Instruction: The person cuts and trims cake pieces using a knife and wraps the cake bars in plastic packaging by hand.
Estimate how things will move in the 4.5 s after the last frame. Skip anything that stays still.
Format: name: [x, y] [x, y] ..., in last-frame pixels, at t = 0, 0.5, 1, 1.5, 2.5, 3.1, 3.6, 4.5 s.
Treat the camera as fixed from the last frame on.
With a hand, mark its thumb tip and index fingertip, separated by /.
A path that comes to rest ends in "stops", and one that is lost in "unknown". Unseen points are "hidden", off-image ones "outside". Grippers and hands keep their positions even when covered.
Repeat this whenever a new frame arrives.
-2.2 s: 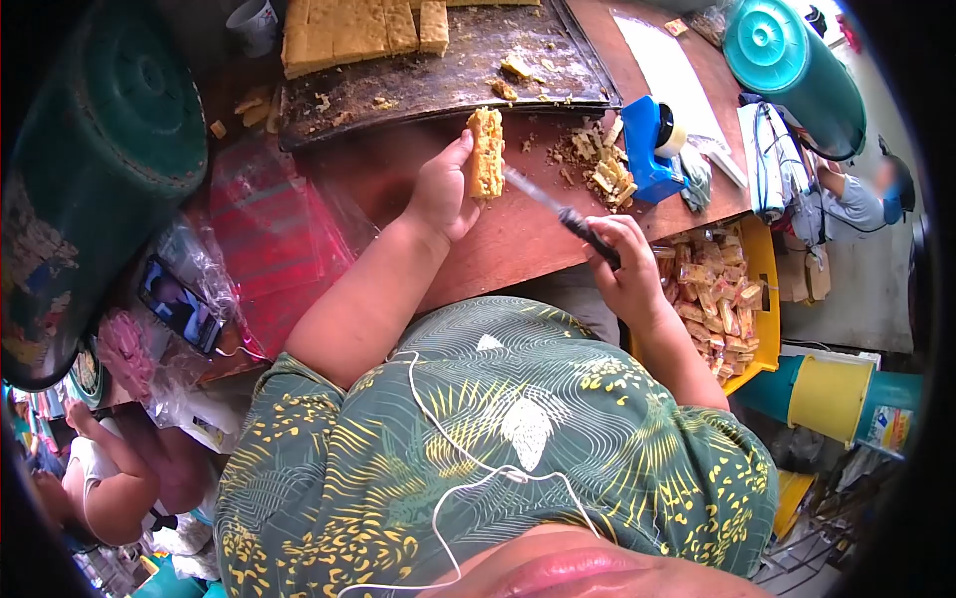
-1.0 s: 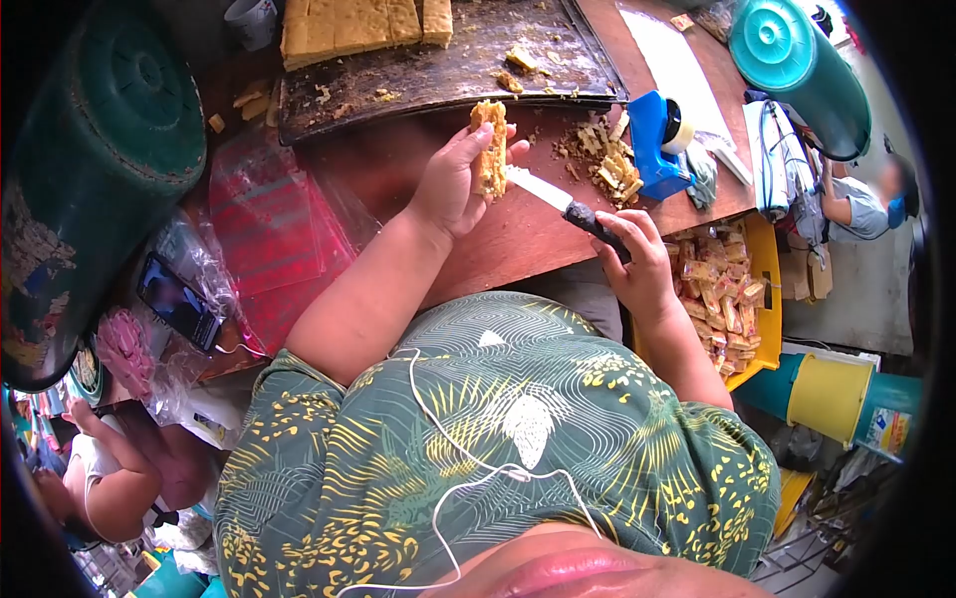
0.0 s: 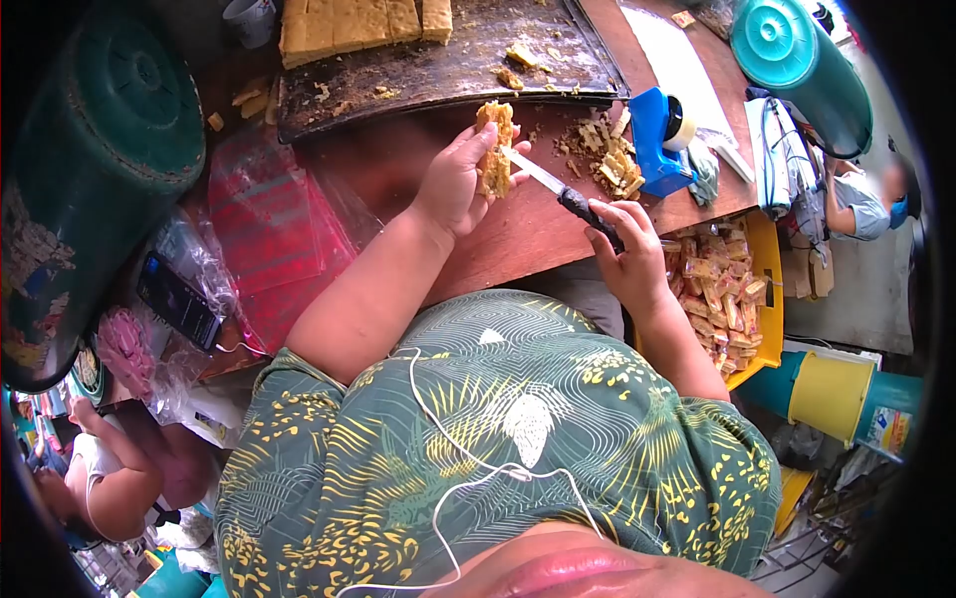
black-handled knife: [572, 188] [577, 179] [570, 186] [569, 188] [600, 163] [580, 186] [528, 248] [517, 216]
yellow cake bar: [494, 149] [501, 152] [509, 146] [514, 151] [523, 142] [522, 143] [439, 95] [454, 97]
left hand: [487, 123]/[509, 119] [492, 126]/[515, 124] [486, 124]/[511, 125] [530, 164]/[526, 128] [534, 171]/[518, 114] [518, 162]/[523, 107] [470, 108]/[414, 73] [482, 115]/[427, 76]

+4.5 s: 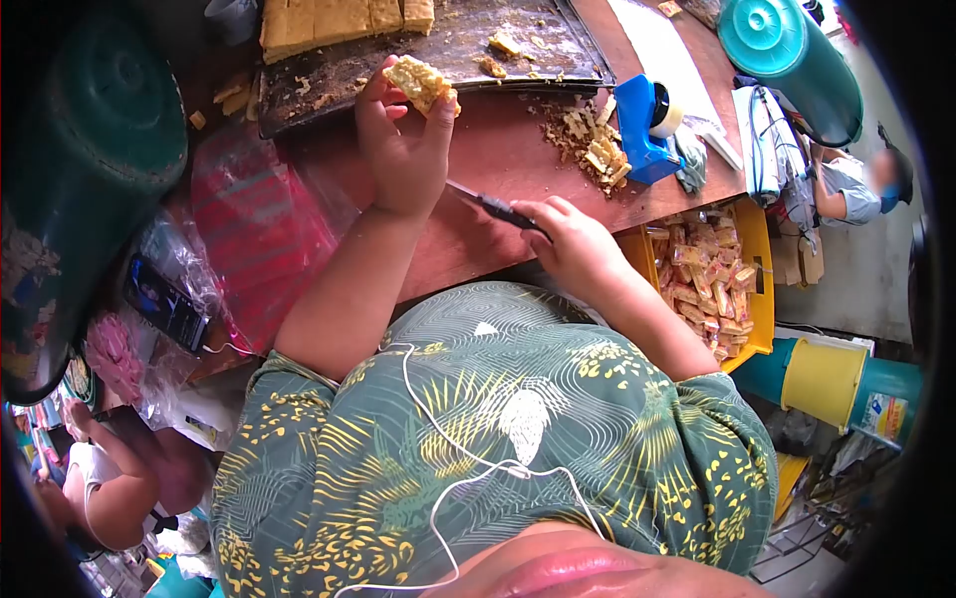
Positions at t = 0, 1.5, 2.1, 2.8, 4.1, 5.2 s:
black-handled knife: [490, 205] [558, 24] stops
yellow cake bar: [421, 85] [590, 148] [563, 152] [559, 154] stops
left hand: [450, 102]/[393, 65] [526, 148]/[531, 109] [289, 221]/[259, 221] [284, 234]/[265, 238] [277, 231]/[270, 231] [278, 221]/[266, 226]
right hand: [540, 233]/[525, 202] [603, 160]/[597, 143] [576, 164]/[578, 142] [569, 164]/[572, 143] stops

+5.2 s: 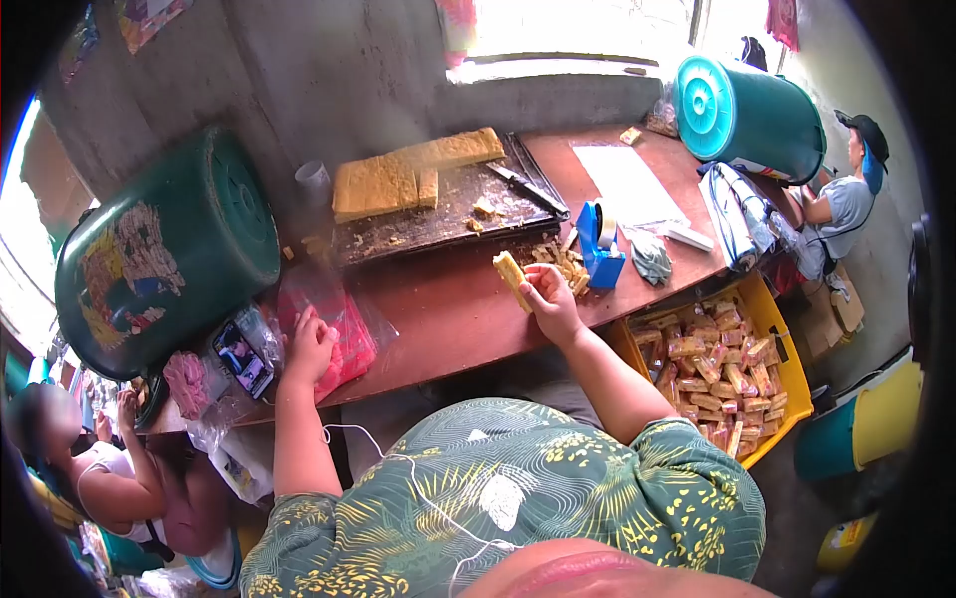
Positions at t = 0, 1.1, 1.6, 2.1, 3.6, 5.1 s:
yellow cake bar: [514, 281] [519, 278] [521, 281] [514, 284] [462, 284] [463, 291]
clear red-printed plastic wrapper: [332, 329] [327, 334] [325, 324] [320, 328] [446, 332] [426, 322]
left hand: [334, 331]/[325, 334] [320, 315]/[317, 323] [344, 286]/[329, 285] [325, 325]/[317, 326] [426, 310]/[421, 303] [304, 258]/[278, 255]
right hand: [520, 285]/[524, 272] [528, 282]/[530, 268] [531, 283]/[530, 270] [520, 288]/[524, 272] [476, 284]/[471, 273] [472, 291]/[471, 277]

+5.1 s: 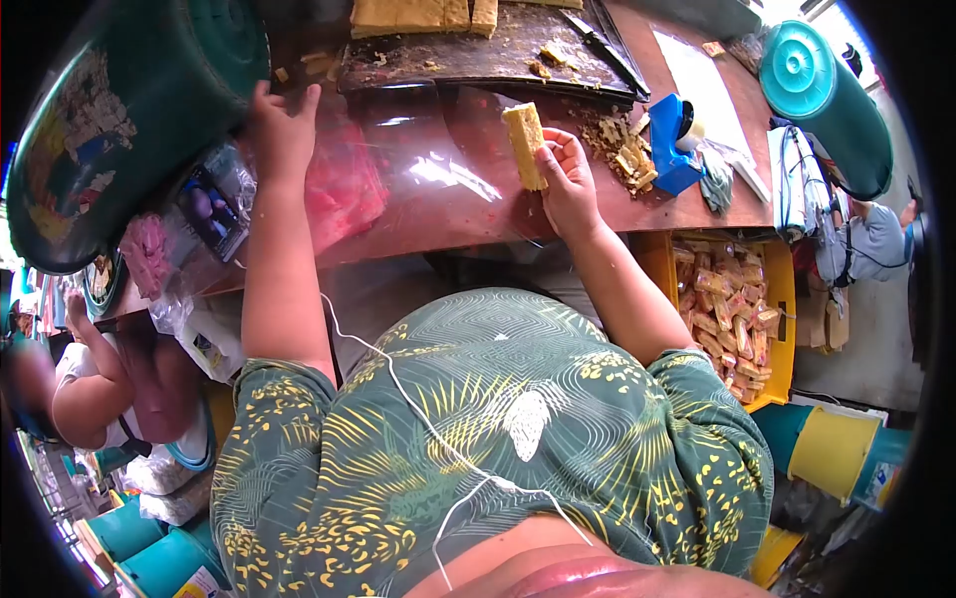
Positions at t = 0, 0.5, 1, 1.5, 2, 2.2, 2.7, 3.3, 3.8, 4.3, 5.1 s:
yellow cake bar: [526, 147] [508, 156] [504, 182] [505, 180] [508, 180] [512, 178] [505, 182] [503, 186] [501, 188] [508, 171] [520, 184]
clear red-printed plastic wrapper: [471, 176] [484, 191] [497, 194] [499, 184] [508, 177] [512, 176] [508, 180] [504, 186] [501, 188] [508, 171] [520, 184]
left hand: [313, 82]/[278, 82] [476, 240]/[451, 167] [474, 243]/[446, 168] [480, 129]/[459, 105] [499, 166]/[522, 130] [501, 175]/[522, 129] [470, 161]/[472, 138] [455, 182]/[444, 173] [451, 207]/[455, 204] [484, 167]/[472, 155] unknown
right hand: [539, 149]/[538, 132] [516, 177]/[518, 131] [515, 200]/[511, 158] [547, 247]/[542, 224] [535, 182]/[533, 166] [527, 180]/[530, 164] [548, 172]/[548, 157] [549, 191]/[561, 186] [550, 211]/[541, 204] [526, 226]/[541, 183] [677, 160]/[682, 148]

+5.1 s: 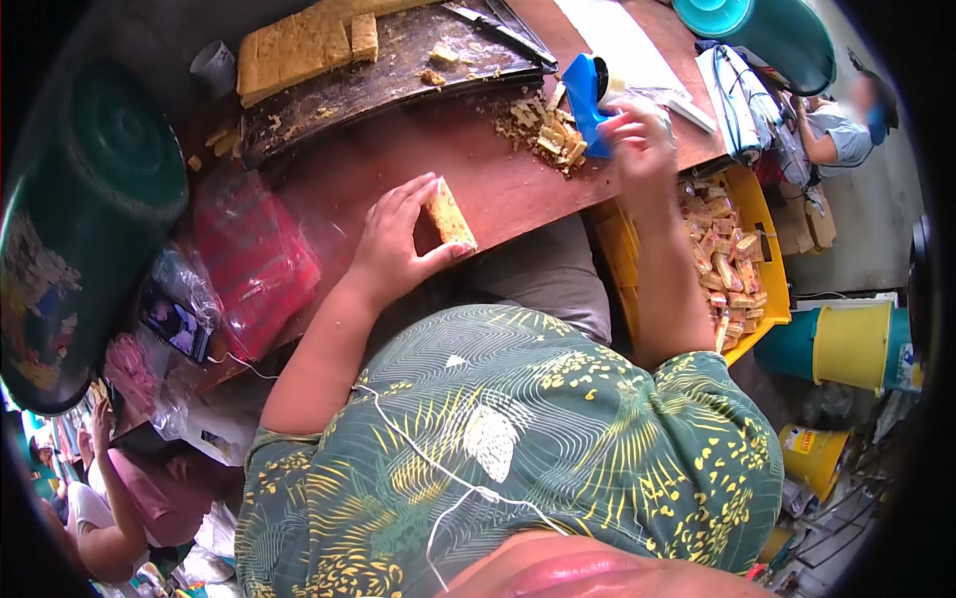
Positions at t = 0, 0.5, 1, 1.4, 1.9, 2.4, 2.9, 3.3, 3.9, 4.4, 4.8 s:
yellow cake bar: [440, 210] [450, 217] [444, 209] [462, 222] [470, 226] [473, 231] [481, 232] [715, 220] hidden hidden hidden
clear red-printed plastic wrapper: [441, 209] [451, 217] [445, 209] [463, 222] [471, 226] [474, 230] [481, 231] [715, 220] hidden hidden hidden
yellow cake bar: [364, 37] [364, 37] [364, 37] [364, 37] [364, 37] [364, 37] [364, 37] [364, 37] [364, 37] [364, 37] [380, 22]
clear red-printed plastic wrapper: hidden hidden hidden hidden hidden hidden hidden [255, 239] [438, 205] [422, 208] [412, 204]
right hand: [600, 128]/[602, 112] [621, 136]/[631, 148] [454, 255]/[455, 229] [528, 138]/[546, 111] [619, 108]/[626, 118] [488, 202]/[500, 203] [488, 260]/[500, 225] [732, 184]/[731, 162] [534, 181]/[549, 170] [379, 63]/[384, 31] [385, 44]/[385, 1]

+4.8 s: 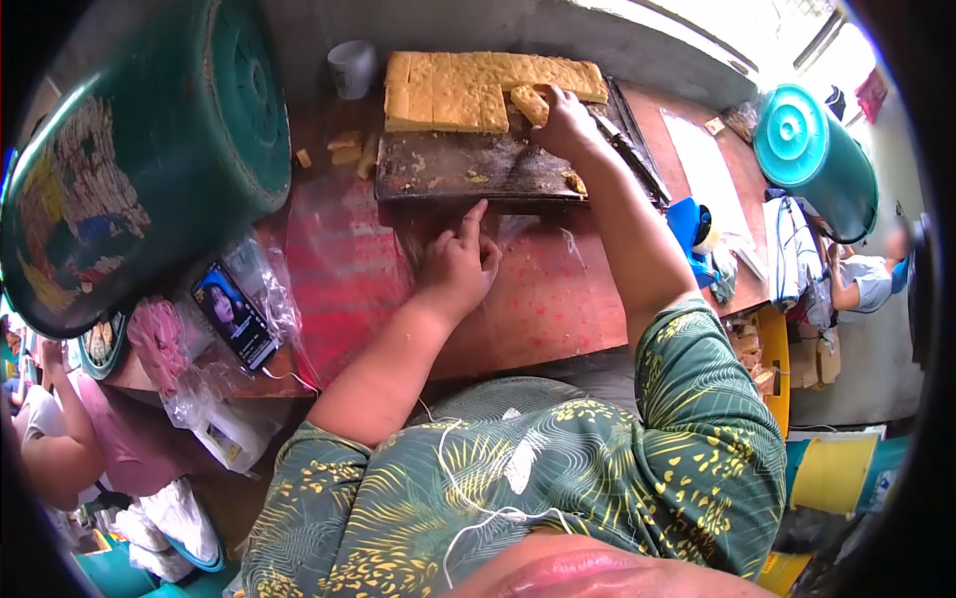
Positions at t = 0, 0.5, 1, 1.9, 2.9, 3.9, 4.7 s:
yellow cake bar: [530, 105] [588, 140] [560, 269] [541, 291] [549, 291] [532, 290] [541, 294]
clear red-printed plastic wrapper: [523, 296] [527, 291] [532, 302] [530, 305] [549, 290] [532, 290] [541, 294]
left hand: [491, 255]/[482, 201] [489, 252]/[483, 195] [488, 246]/[484, 199] [505, 238]/[488, 210] [533, 289]/[546, 251] [479, 277]/[472, 276] [518, 307]/[504, 281]
right hand: [529, 128]/[541, 85] [607, 146]/[583, 136] [568, 296]/[566, 246] [571, 372]/[572, 346] [571, 292]/[575, 283] [581, 286]/[588, 280] [563, 336]/[570, 302]

